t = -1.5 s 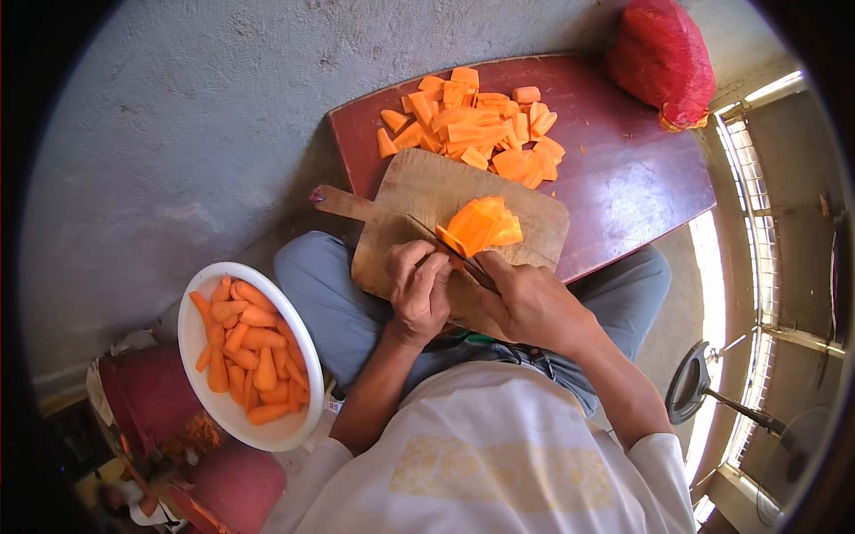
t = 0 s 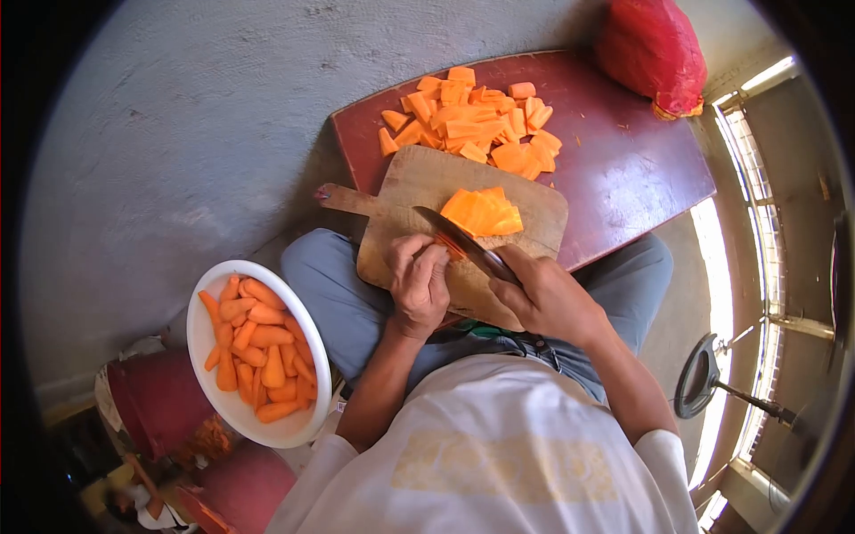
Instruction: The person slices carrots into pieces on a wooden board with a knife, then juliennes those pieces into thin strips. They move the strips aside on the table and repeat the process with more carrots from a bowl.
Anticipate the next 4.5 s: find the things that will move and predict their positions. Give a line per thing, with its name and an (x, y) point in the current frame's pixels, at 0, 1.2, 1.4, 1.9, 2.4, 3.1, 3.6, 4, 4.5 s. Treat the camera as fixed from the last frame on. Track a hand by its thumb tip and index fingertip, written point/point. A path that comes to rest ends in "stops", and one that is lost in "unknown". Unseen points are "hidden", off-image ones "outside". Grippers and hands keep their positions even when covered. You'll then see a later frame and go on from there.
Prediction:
cleaver knife with wooden handle: (470, 248) (463, 263) (468, 251) (487, 250) (468, 255) (491, 274) (478, 270) (474, 257) (555, 232)
left hand: (444, 250)/(444, 246) (443, 252)/(443, 250) (457, 251)/(448, 240) (441, 248)/(430, 240) (446, 264)/(431, 240) (445, 262)/(438, 242) (444, 258)/(431, 236) (464, 261)/(449, 241) (466, 249)/(442, 210)
right hand: (496, 286)/(501, 268) (486, 299)/(496, 280) (489, 286)/(497, 268) (514, 284)/(515, 270) (496, 294)/(494, 268) (522, 324)/(521, 292) (502, 312)/(506, 291) (497, 298)/(507, 282) (566, 272)/(564, 270)

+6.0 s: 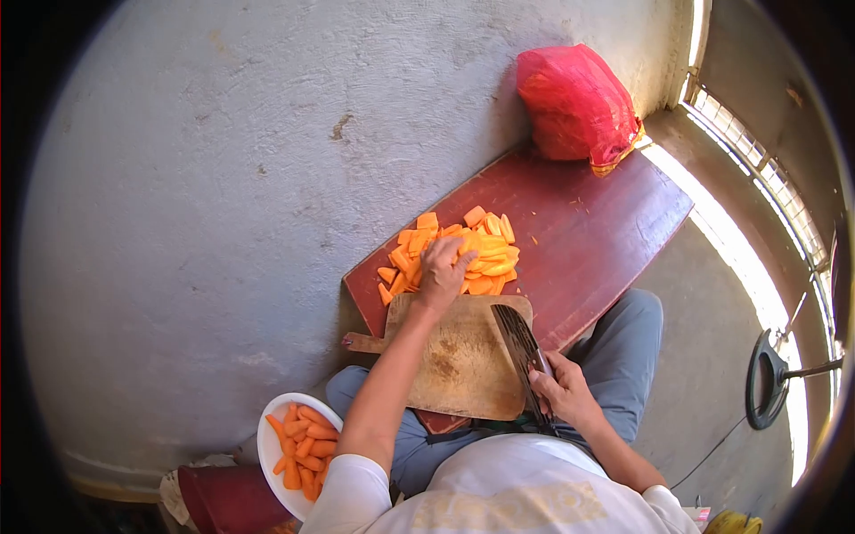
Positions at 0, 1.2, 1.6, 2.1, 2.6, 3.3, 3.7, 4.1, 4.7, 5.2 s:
cleaver knife with wooden handle: (522, 351) (516, 355) (505, 333) (498, 329) (520, 238) (496, 235) (554, 297) (582, 290) (577, 292) (566, 289)
small stack of carrot slices: hidden hidden (451, 328) (456, 349) stops
left hand: (477, 256)/(464, 242) (450, 289)/(453, 275) (455, 358)/(437, 326) (459, 371)/(448, 352) (417, 328)/(390, 309) (417, 280)/(385, 257) (402, 287)/(377, 272) (354, 281)/(359, 282) stops
right hand: (531, 374)/(529, 370) (522, 374)/(523, 375) (511, 369)/(508, 342) (506, 354)/(505, 341) (514, 241)/(512, 248) (485, 253)/(486, 246) (566, 310)/(554, 300) (598, 294)/(586, 295) (582, 297)/(577, 297) (572, 285)/(576, 290)

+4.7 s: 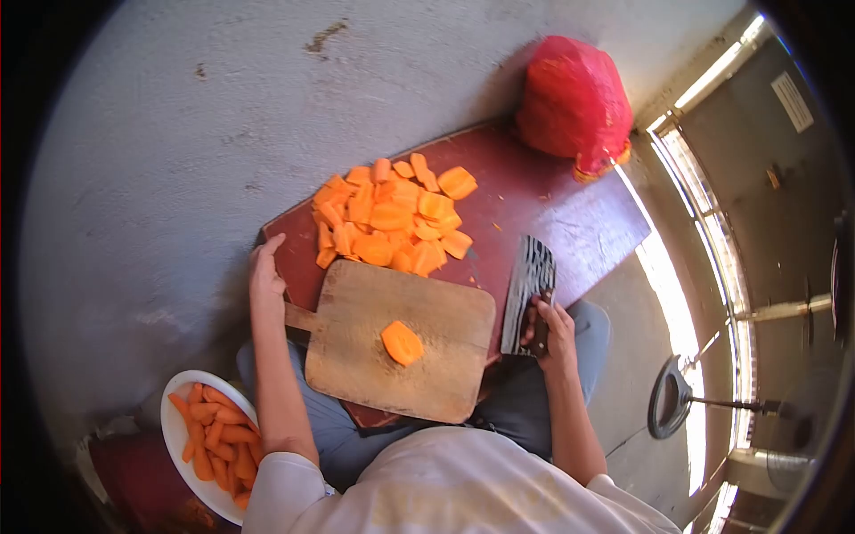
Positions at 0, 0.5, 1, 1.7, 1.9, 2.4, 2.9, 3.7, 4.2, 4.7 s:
cleaver knife with wooden handle: (530, 294) (520, 287) (512, 273) (512, 273) (512, 273) (515, 267) (525, 274) (441, 370) (419, 349) (424, 356)
dark red table: (488, 240) (488, 240) (485, 247) (489, 246) (488, 247) (475, 254) stops
left hand: (280, 234)/(284, 230) (275, 229)/(280, 225) (272, 221)/(279, 217) (269, 224)/(271, 220) (274, 221)/(277, 218) (300, 278)/(278, 266) (305, 283)/(278, 265) (415, 373)/(413, 347) (404, 364)/(407, 343) (407, 365)/(405, 345)
right hand: (541, 303)/(533, 301) (535, 290)/(534, 293) (592, 263)/(581, 257) (588, 263)/(581, 247) (591, 263)/(583, 250) (519, 295)/(534, 264) (534, 307)/(530, 284) (459, 413)/(458, 376) (439, 390)/(439, 363) (444, 395)/(442, 370)

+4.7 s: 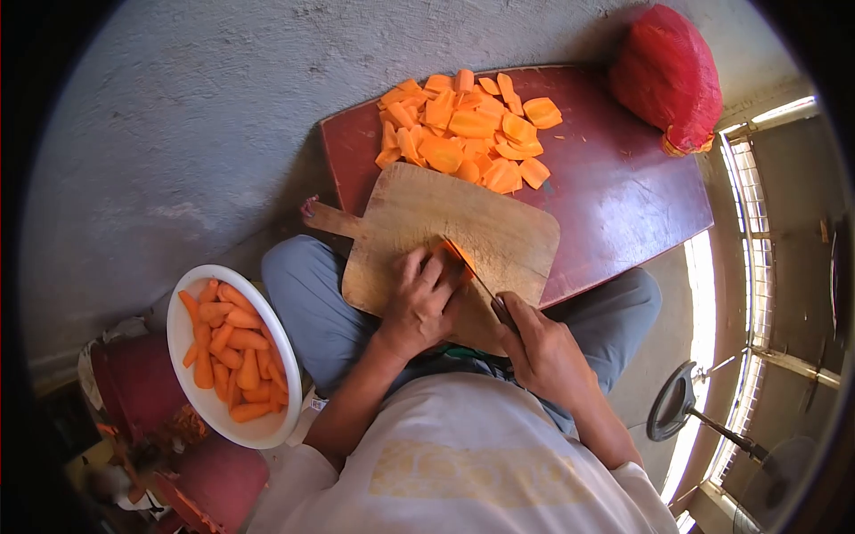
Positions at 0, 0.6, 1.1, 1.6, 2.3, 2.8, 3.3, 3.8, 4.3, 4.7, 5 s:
cleaver knife with wooden handle: (481, 284) (487, 295) (547, 259) (506, 223) (490, 288) (488, 305) (485, 301) (470, 275) (464, 271) (470, 281) (461, 269)
wooden cutting board: (452, 256) (452, 256) (452, 256) (453, 275) stops
left hand: (459, 290)/(463, 267) (461, 303)/(462, 279) (458, 302)/(459, 275) (446, 291)/(442, 263) (459, 295)/(460, 276) (458, 297)/(465, 274) (457, 294)/(462, 274) (455, 293)/(462, 274) (438, 295)/(459, 272) (440, 294)/(458, 269) (437, 290)/(455, 266)
right hand: (499, 332)/(503, 303) (510, 357)/(510, 301) (546, 297)/(552, 269) (536, 259)/(541, 237) (512, 340)/(515, 302) (504, 357)/(507, 308) (498, 354)/(501, 305) (489, 330)/(489, 286) (488, 322)/(485, 278) stops

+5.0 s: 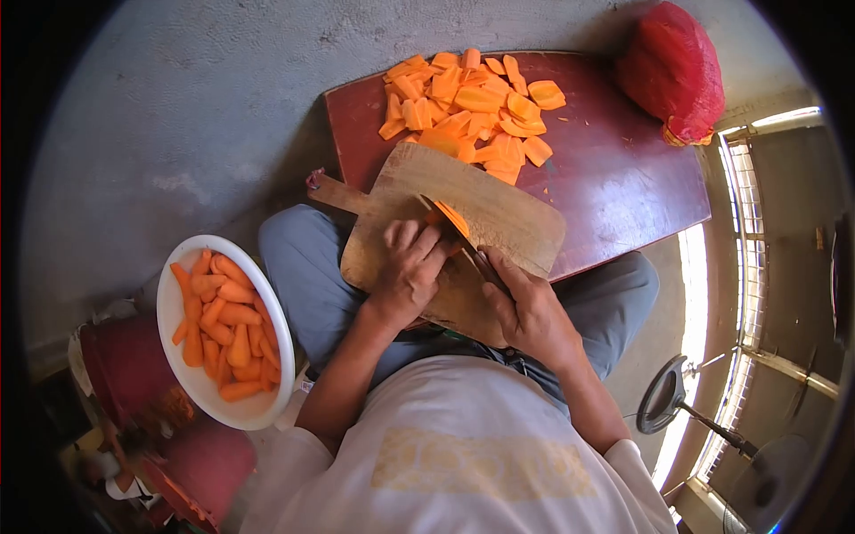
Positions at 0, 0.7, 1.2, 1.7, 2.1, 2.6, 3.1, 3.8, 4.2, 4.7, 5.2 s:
cleaver knife with wooden handle: (464, 240) (473, 248) (486, 275) (482, 276) (480, 272) (487, 261) (486, 263) (483, 276) (483, 276) (477, 272) (452, 241)
left hand: (438, 261)/(457, 237) (453, 264)/(455, 249) (460, 261)/(462, 240) (443, 266)/(460, 241) (455, 259)/(459, 243) (451, 261)/(455, 243) (450, 261)/(459, 240) (440, 265)/(460, 251) stops
right hand: (488, 291)/(485, 247) (494, 300)/(495, 253) (500, 325)/(505, 272) (497, 325)/(501, 274) (497, 321)/(500, 271) (514, 305)/(511, 268) (507, 312)/(508, 270) (503, 338)/(507, 288) (501, 331)/(504, 280) (491, 313)/(493, 271) (482, 294)/(477, 255)

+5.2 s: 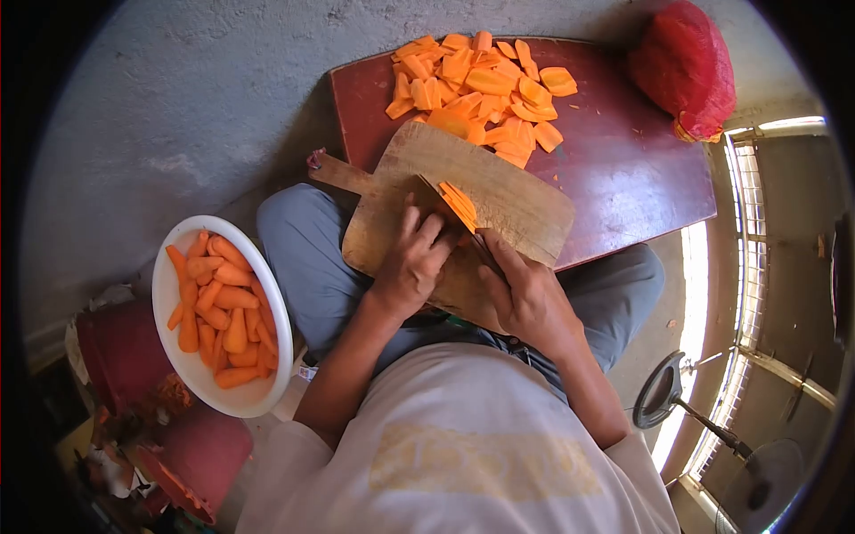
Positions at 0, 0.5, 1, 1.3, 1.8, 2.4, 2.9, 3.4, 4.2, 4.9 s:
cleaver knife with wooden handle: (461, 224) (473, 245) (451, 218) (456, 226) (447, 223) (448, 229) (452, 235) (490, 235) (606, 158) (535, 234)
small stack of carrot slices: (457, 207) (457, 209) (455, 205) (454, 207) (456, 208) (455, 210) (456, 211) (449, 220) (568, 151) (601, 156)
left hand: (445, 250)/(460, 231) (443, 248)/(460, 229) (443, 248)/(457, 230) (443, 248)/(456, 230) (442, 251)/(452, 230) (441, 251)/(448, 232) (437, 251)/(446, 231) (430, 230)/(432, 223) (423, 219)/(419, 213) (459, 123)/(451, 100)
right hand: (491, 280)/(487, 239) (497, 295)/(497, 253) (480, 276)/(479, 232) (478, 278)/(478, 237) (476, 277)/(475, 231) (469, 282)/(469, 238) (474, 286)/(474, 242) (511, 283)/(510, 242) (613, 193)/(618, 171) (562, 255)/(548, 226)

